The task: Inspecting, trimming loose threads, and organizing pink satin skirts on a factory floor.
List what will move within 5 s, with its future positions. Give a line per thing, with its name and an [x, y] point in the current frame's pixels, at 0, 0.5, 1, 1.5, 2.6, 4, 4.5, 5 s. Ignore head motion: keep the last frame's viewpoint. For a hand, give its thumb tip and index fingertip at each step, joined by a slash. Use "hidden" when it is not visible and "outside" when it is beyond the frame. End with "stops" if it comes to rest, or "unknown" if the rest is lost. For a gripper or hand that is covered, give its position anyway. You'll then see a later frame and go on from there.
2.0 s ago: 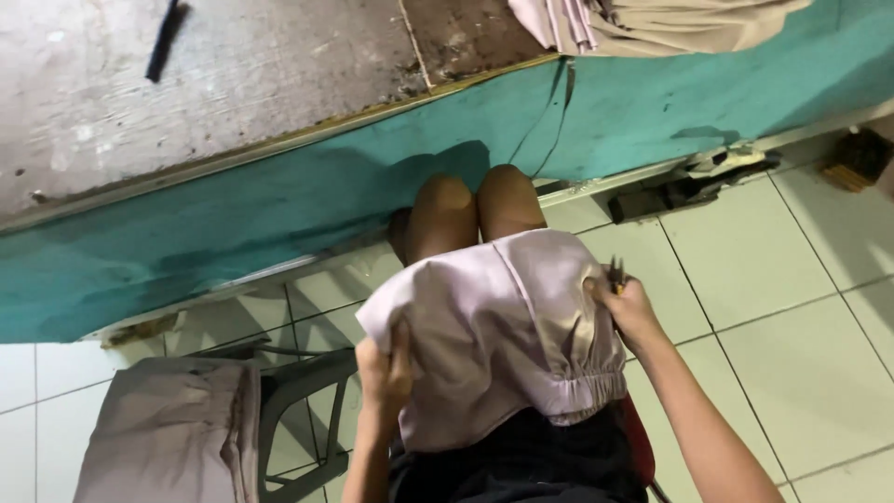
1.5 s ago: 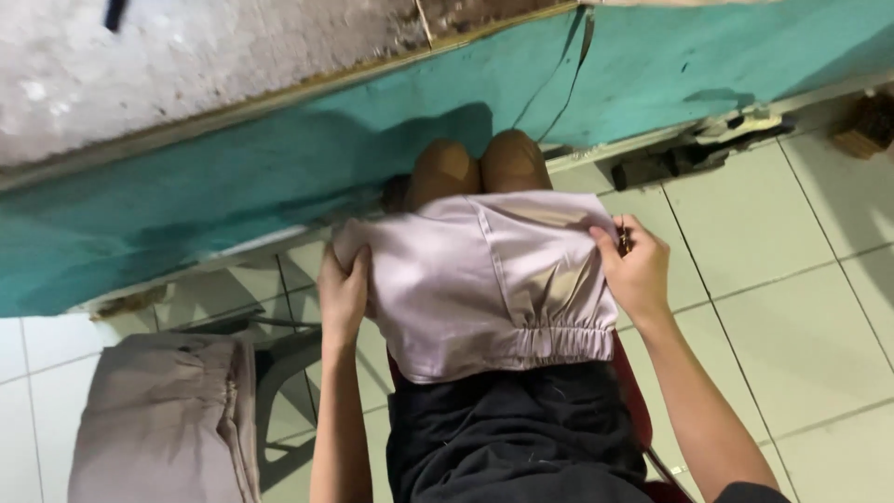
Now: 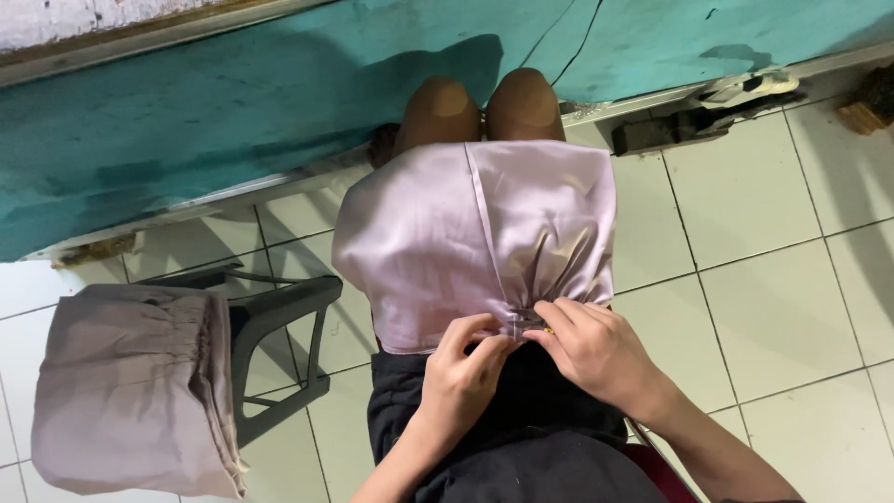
small metal thread snips: [532, 321] [524, 312] [521, 335] [513, 337] [583, 288] [588, 300] [584, 276] [586, 266]
left hand: [511, 338]/[503, 339] [495, 340]/[496, 343] [492, 335]/[494, 330] [497, 337]/[493, 336] [404, 302]/[403, 310] [507, 344]/[498, 349] [498, 309]/[490, 292] [498, 290]/[496, 283]
right hand: [526, 331]/[540, 315] [528, 319]/[539, 317] [522, 345]/[537, 338] [516, 342]/[532, 343] [569, 287]/[569, 276] [564, 294]/[576, 283] [560, 273]/[562, 264] [559, 268]/[561, 256]

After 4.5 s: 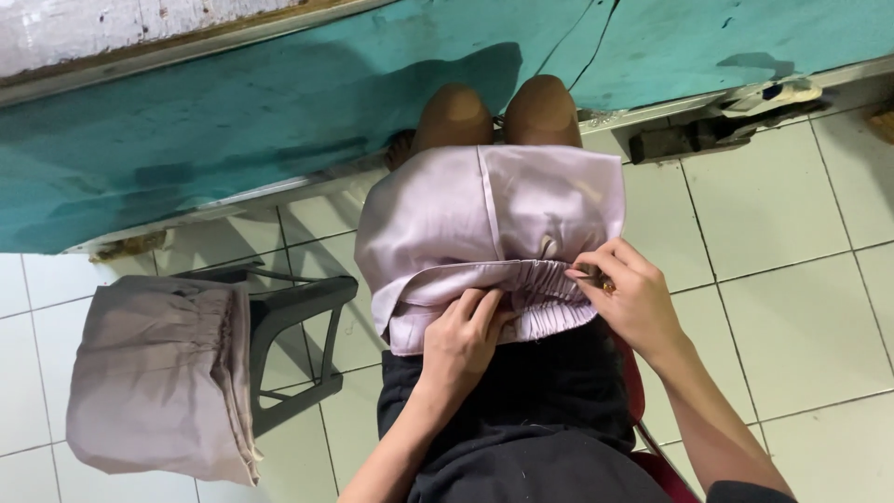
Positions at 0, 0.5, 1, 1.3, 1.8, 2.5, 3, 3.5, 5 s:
small metal thread snips: [595, 278] [597, 267] [592, 276] [587, 274] [587, 272] [582, 281] [379, 296] [382, 281] [547, 320]
left hand: [509, 307]/[502, 291] [509, 288]/[507, 282] [380, 305]/[377, 294] [367, 291]/[365, 279] [380, 271]/[378, 271] [347, 289]/[354, 296] [345, 299]/[349, 309] [311, 305]/[296, 299] [498, 336]/[498, 340]
right hand: [571, 275]/[573, 266] [570, 269]/[573, 258] [571, 273]/[572, 263] [570, 272]/[572, 263] [569, 271]/[570, 262] [571, 279]/[570, 261] [397, 308]/[399, 291] [390, 297]/[395, 273] [547, 338]/[550, 304]

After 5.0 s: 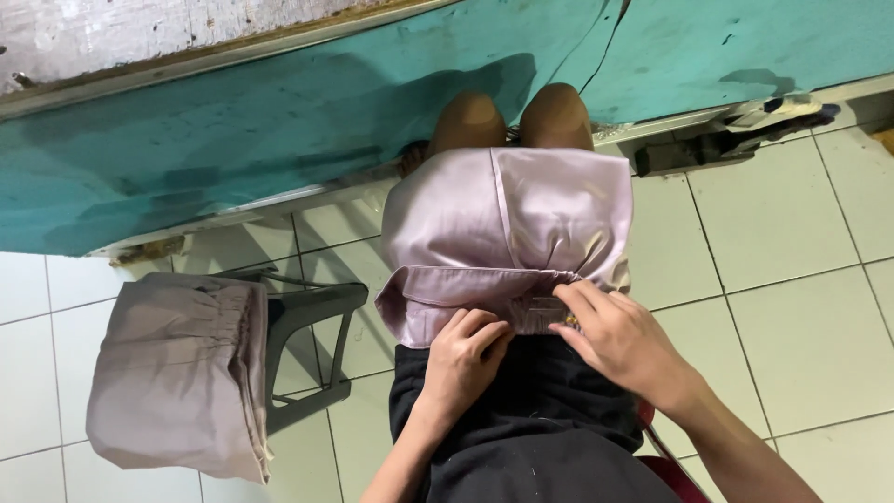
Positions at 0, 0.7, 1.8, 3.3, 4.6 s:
pink satin skirt: [506, 245] [507, 240] [509, 231] [511, 229] [518, 229]
small metal thread snips: [553, 312] [611, 289] [613, 258] [565, 276] [530, 280]
left hand: [507, 326]/[507, 329] [474, 316]/[469, 316] [511, 277]/[514, 276] [510, 266]/[516, 255] [510, 268]/[513, 269]
right hand: [553, 329]/[556, 296] [600, 347]/[593, 276] [590, 267]/[602, 241] [546, 285]/[562, 267] [523, 292]/[538, 280]

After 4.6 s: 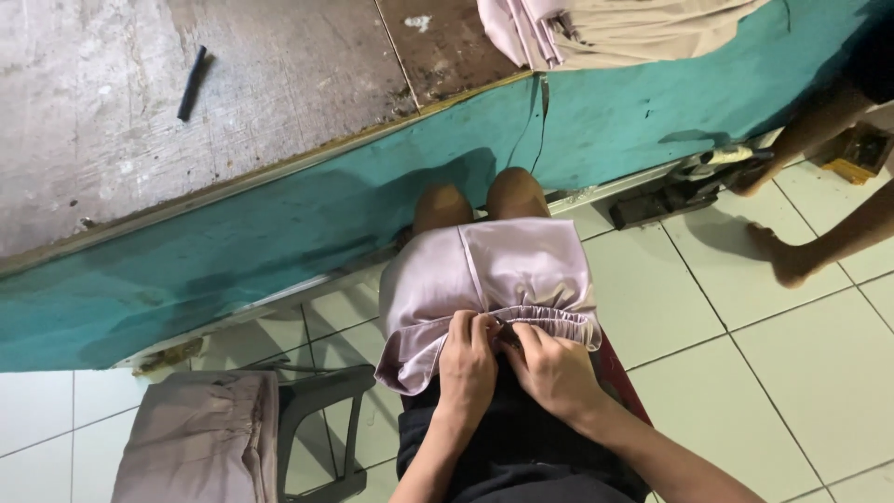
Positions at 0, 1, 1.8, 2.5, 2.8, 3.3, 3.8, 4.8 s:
pink satin skirt: [489, 291] [483, 290] [482, 288] [483, 285] [482, 278] [497, 304] [501, 308] [490, 307]
small metal thread snips: [507, 334] [570, 324] [588, 267] [557, 372] [546, 330] [605, 323] [598, 352] [592, 308]
left hand: [488, 326]/[490, 326] [419, 368]/[406, 352] [387, 278]/[376, 283] [477, 372]/[452, 340] [460, 342]/[453, 340] [481, 391]/[477, 376] [458, 398]/[442, 374] [421, 352]/[416, 346]
right hand: [502, 345]/[514, 333] [557, 338]/[561, 298] [565, 269]/[580, 262] [549, 352]/[550, 341] [562, 317]/[547, 303] [614, 320]/[591, 305] [613, 344]/[584, 331] [568, 297]/[571, 297]

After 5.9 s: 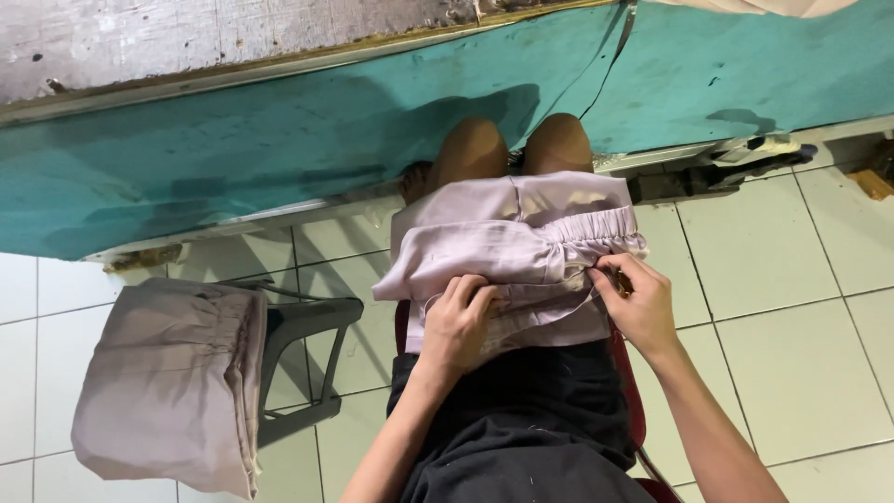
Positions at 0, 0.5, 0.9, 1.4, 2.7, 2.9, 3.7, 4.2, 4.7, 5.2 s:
small metal thread snips: [617, 281] [558, 307] [499, 310] [497, 307] [538, 283] [541, 285] [556, 284] [558, 283] [556, 279] [564, 289]
left hand: [498, 295]/[498, 295] [488, 293]/[483, 292] [484, 288]/[477, 290] [484, 293]/[479, 297] [507, 297]/[504, 285] [501, 296]/[501, 285] [494, 313]/[490, 311] [510, 326]/[509, 317] [504, 322]/[502, 319] [509, 313]/[506, 312]
right hand: [590, 273]/[596, 270] [549, 313]/[564, 291] [504, 323]/[514, 303] [506, 316]/[509, 304] [522, 290]/[535, 275] [527, 291]/[537, 276] [549, 292]/[552, 271] [549, 290]/[553, 269] [548, 288]/[552, 266] [558, 303]/[556, 277]

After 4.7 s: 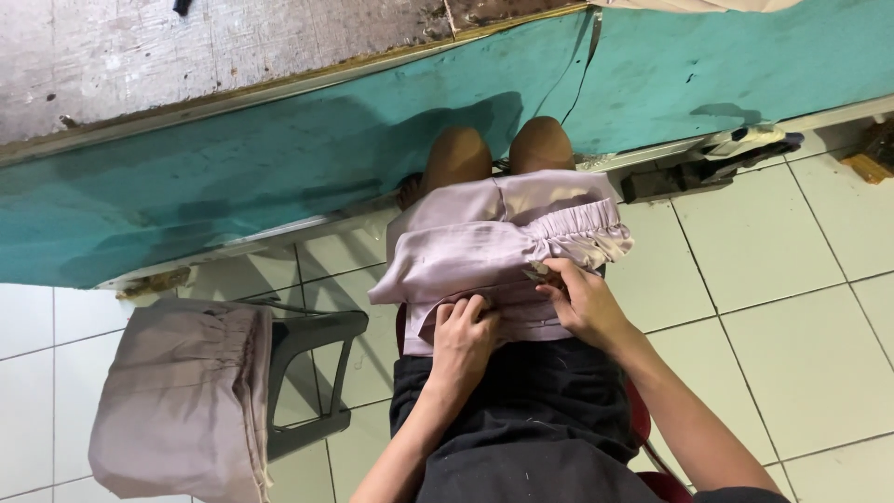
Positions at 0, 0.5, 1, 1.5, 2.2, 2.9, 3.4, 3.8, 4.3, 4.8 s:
small metal thread snips: [545, 277] [552, 286] [516, 315] [513, 311] [585, 323] [591, 272] [586, 264] [582, 268] [514, 299] [509, 303]
left hand: [498, 322]/[496, 320] [500, 312]/[498, 311] [483, 310]/[491, 307] [483, 310]/[489, 310] [375, 352]/[371, 326] [413, 296]/[406, 295] [490, 307]/[490, 288] [496, 298]/[496, 295] [492, 297]/[498, 296] [492, 305]/[498, 304]
right hand: [537, 286]/[540, 265] [546, 300]/[543, 275] [529, 324]/[530, 312] [526, 320]/[524, 310] [590, 333]/[568, 305] [586, 276]/[582, 266] [579, 269]/[579, 259] [579, 271]/[579, 260] [522, 311]/[530, 292] [513, 304]/[525, 299]

